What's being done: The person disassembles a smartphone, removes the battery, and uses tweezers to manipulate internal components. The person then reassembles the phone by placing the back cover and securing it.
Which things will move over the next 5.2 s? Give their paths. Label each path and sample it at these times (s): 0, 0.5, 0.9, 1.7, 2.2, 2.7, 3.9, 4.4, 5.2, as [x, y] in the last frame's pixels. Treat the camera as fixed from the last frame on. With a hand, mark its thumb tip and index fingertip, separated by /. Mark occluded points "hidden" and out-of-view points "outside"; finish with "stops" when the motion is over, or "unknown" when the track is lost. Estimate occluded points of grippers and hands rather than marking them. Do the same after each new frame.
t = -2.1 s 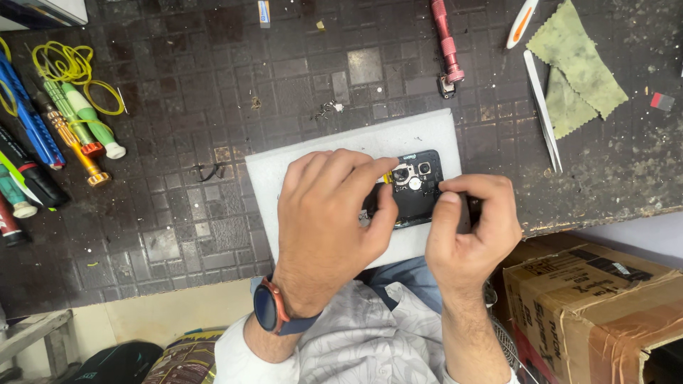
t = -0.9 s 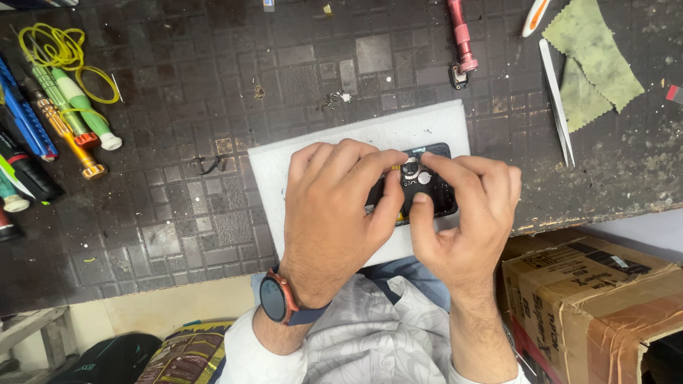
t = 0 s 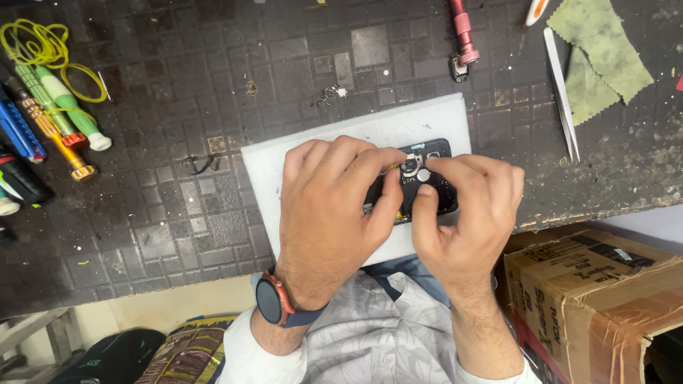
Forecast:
opened black smartphone: [407, 185] [407, 184] [407, 184] [369, 195] stops
pink screwdriver: [462, 26] [462, 26] [462, 26] [462, 26] [462, 26] [462, 26] hidden outside hidden
small black speaker module: [458, 67] [458, 67] [458, 67] [458, 67] [458, 67] [458, 67] [458, 67] [458, 67] [493, 9]
left hand: [394, 175]/[396, 159] [395, 175]/[396, 159] [395, 177]/[395, 160] [318, 173]/[310, 167] [313, 170]/[305, 164] [236, 159]/[239, 159] [235, 151]/[236, 151] stops
right hand: [432, 184]/[436, 164] [430, 185]/[444, 161] [442, 183]/[463, 167] [441, 194]/[461, 169] [563, 52]/[516, 27] [485, 18]/[472, 10] outside outside [443, 11]/[448, 4]

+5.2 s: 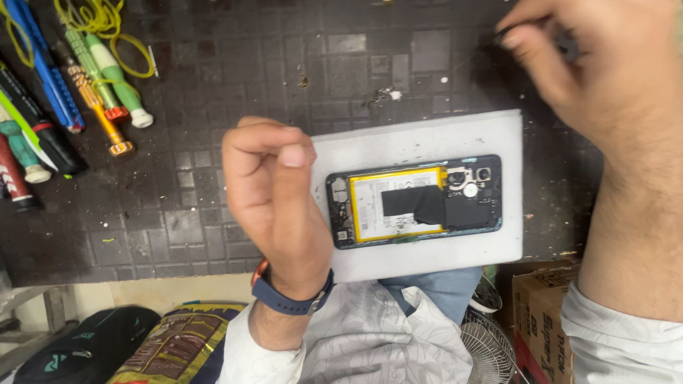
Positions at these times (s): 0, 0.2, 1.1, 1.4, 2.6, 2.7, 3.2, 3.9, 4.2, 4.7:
opened black smartphone: [413, 202] [413, 202] [413, 202] [413, 202] [391, 201] [390, 201] [389, 202] [411, 206] stops
small black speaker module: [563, 45] [551, 25] [343, 186] [345, 190] [336, 194] [335, 195] [339, 192] [571, 138] [559, 186] [559, 186]
metal tweezers: [614, 131] [614, 131] [614, 131] [614, 131] [614, 131] [614, 131] [614, 131] [597, 95] [613, 137] [613, 137]
left hand: [297, 149]/[298, 151] [302, 148]/[303, 151] [268, 170]/[266, 167] [299, 191]/[287, 183] [352, 257]/[322, 176] [353, 258]/[324, 177] [350, 256]/[324, 177] [360, 261]/[320, 188] [369, 266]/[321, 192] [358, 261]/[316, 212]
right hand: [514, 38]/[521, 32] [533, 32]/[544, 22] [350, 179]/[351, 161] [352, 183]/[352, 165] [339, 194]/[342, 180] [340, 195]/[344, 183] [340, 201]/[346, 173] [585, 122]/[573, 120] [464, 242]/[491, 200] [440, 213]/[438, 223]

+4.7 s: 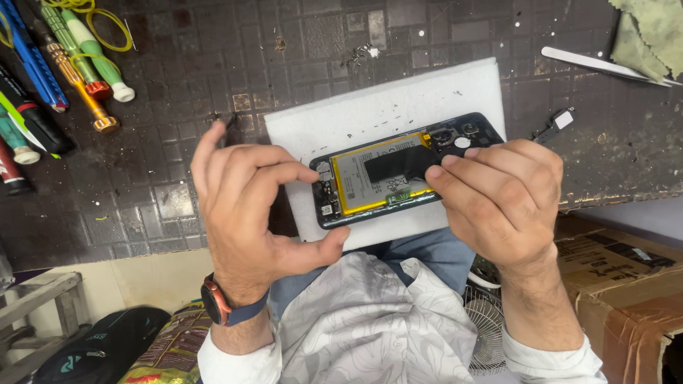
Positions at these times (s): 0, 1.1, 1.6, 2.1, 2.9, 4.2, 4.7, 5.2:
opened black smartphone: [406, 171] [393, 201] [391, 206] [424, 231] [454, 278] [466, 283] [361, 227] [293, 153]
left hand: [353, 226]/[305, 177] [472, 219]/[385, 103] [464, 232]/[403, 100] [477, 249]/[441, 122] [491, 281]/[501, 209] [507, 281]/[519, 224] [459, 265]/[352, 113] [325, 220]/[259, 58]
right hand: [435, 170]/[432, 178] [473, 247]/[513, 205] [435, 264]/[460, 248] [463, 299]/[482, 254] [478, 330]/[495, 299] [490, 298]/[500, 259] [425, 266]/[502, 194] [380, 199]/[403, 186]

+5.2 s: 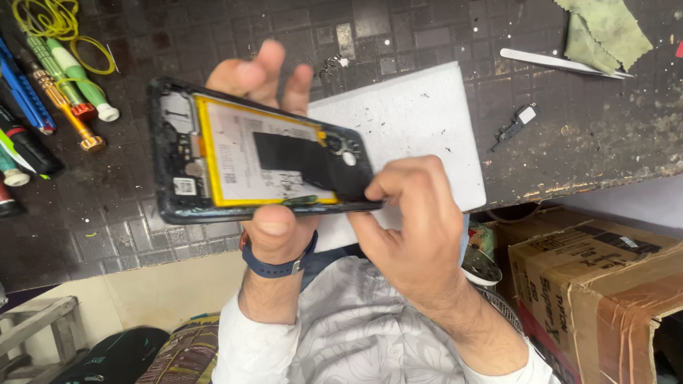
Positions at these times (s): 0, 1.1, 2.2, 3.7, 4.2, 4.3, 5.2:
opened black smartphone: [267, 158] [394, 174] [409, 143] [413, 138] [416, 139] [416, 139] [409, 141]
small black speaker module: [515, 125] [515, 125] [515, 125] [515, 125] [561, 126] [586, 117] [331, 81]
white foam pad: [384, 139] [384, 139] [368, 94] [376, 92] stops
left hand: [290, 215]/[228, 72] [359, 257]/[283, 169] [371, 200]/[326, 114] [374, 209]/[318, 121] [376, 211]/[318, 122] [376, 211]/[318, 122] [376, 211]/[307, 115]
right hand: [359, 200]/[378, 185] [464, 182]/[479, 177] [402, 96]/[408, 85] [565, 115]/[576, 88] [578, 138]/[595, 128] [594, 118]/[613, 108] [318, 56]/[324, 39]

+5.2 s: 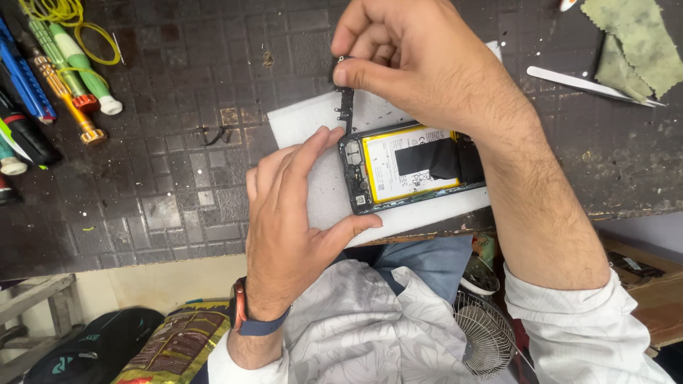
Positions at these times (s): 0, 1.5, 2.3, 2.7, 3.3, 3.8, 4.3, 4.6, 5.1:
opened black smartphone: [422, 162] [426, 166] [424, 161] [424, 167] [420, 152] [399, 168] [418, 140] [423, 155] [422, 156]
small black speaker module: [347, 98] [344, 115] [358, 144] [363, 149] [375, 147] [375, 147] [358, 165] stops
left hand: [382, 227]/[320, 128] [385, 227]/[331, 134] [382, 213]/[328, 139] [382, 206]/[330, 134] [377, 216]/[330, 119] [370, 221]/[327, 110] [372, 223]/[327, 117] stops
right hand: [335, 68]/[342, 51] [341, 88]/[342, 84] [343, 109]/[350, 99] [344, 124]/[352, 111] [401, 180]/[351, 112] [387, 148]/[395, 129] [366, 186]/[372, 165] [362, 199]/[368, 175] [351, 222]/[363, 176]

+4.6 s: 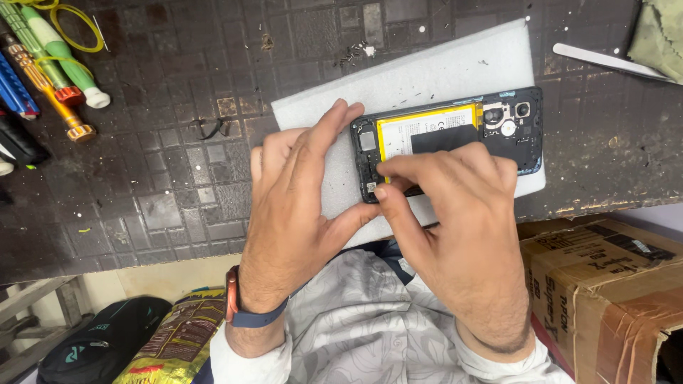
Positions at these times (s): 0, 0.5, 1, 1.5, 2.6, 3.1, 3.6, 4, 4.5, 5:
metal tweezers: [620, 64] [620, 64] [620, 64] [620, 64] [663, 62] [612, 108] [549, 164] [488, 218] [475, 214] [468, 220]
green cleaning cloth: [658, 35] [658, 35] [658, 35] [658, 35] [647, 32] [646, 46] stops
left hand: [381, 216]/[338, 103] [383, 215]/[341, 104] [388, 219]/[348, 110] [390, 220]/[346, 109] [392, 224]/[355, 113] [394, 225]/[356, 113] [395, 226]/[358, 114] [391, 225]/[354, 113] [393, 228]/[351, 114] unknown
right hand: [377, 192]/[384, 165] [364, 217]/[377, 166] [376, 226]/[392, 181] [380, 214]/[388, 174] [666, 120]/[655, 97] outside/[682, 124] outside [475, 223]/[490, 197] [461, 218]/[486, 201] [451, 218]/[469, 209]

